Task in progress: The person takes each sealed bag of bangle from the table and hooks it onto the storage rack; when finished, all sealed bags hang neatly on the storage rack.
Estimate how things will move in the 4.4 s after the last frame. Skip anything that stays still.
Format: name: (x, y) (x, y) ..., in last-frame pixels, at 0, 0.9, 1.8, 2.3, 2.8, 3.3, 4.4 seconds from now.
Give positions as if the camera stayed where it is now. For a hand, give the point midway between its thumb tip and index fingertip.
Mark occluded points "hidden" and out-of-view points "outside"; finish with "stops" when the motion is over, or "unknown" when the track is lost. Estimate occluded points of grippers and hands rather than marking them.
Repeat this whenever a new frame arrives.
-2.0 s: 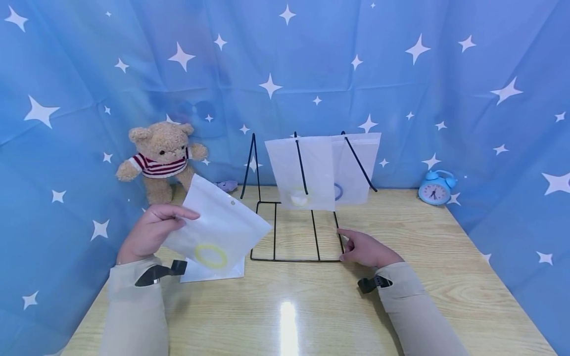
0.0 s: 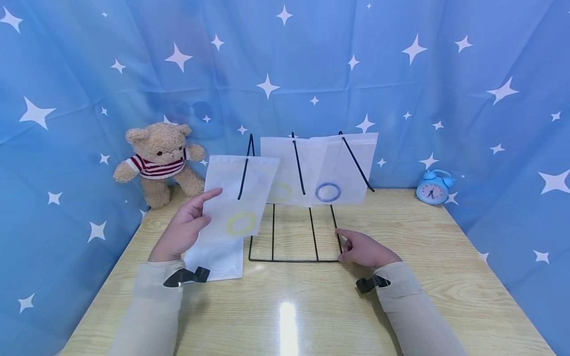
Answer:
sealed bag with yellow bangle: (237, 195) (243, 192) (245, 181) (250, 171) stops
sealed bag with white bangle: (216, 251) (216, 251) (216, 251) (216, 251) (216, 251) (218, 244) (225, 243)
left hand: (221, 204) (235, 224) (229, 215) (229, 214) (219, 213) (203, 218) (198, 241)

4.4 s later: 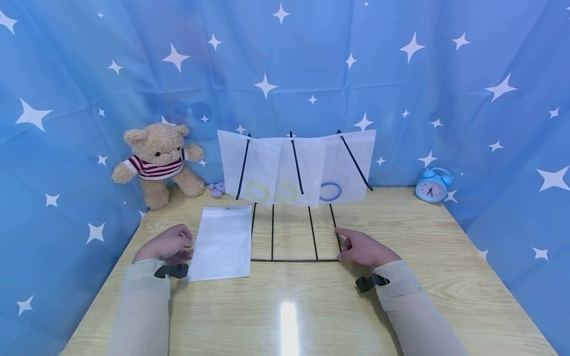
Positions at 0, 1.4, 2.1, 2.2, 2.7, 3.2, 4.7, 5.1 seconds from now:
sealed bag with white bangle: (222, 243) (220, 232) (216, 229) (215, 225) (207, 210) (194, 188) (222, 199) (247, 213)
left hand: (197, 242) (203, 235) (202, 235) (202, 233) (192, 221) (177, 206) (198, 212) (221, 222)

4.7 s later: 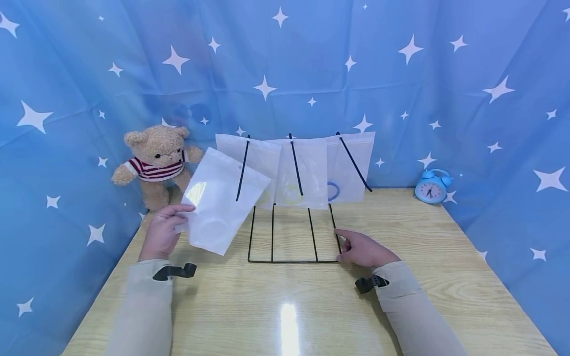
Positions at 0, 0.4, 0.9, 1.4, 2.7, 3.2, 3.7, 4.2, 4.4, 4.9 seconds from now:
sealed bag with white bangle: (222, 201) (247, 214) (269, 228) (273, 222) (271, 203) (273, 205) (273, 201) (272, 193) stops
left hand: (198, 213) (220, 223) (234, 231) (235, 229) (243, 220) (247, 225) (247, 220) (250, 219) stops

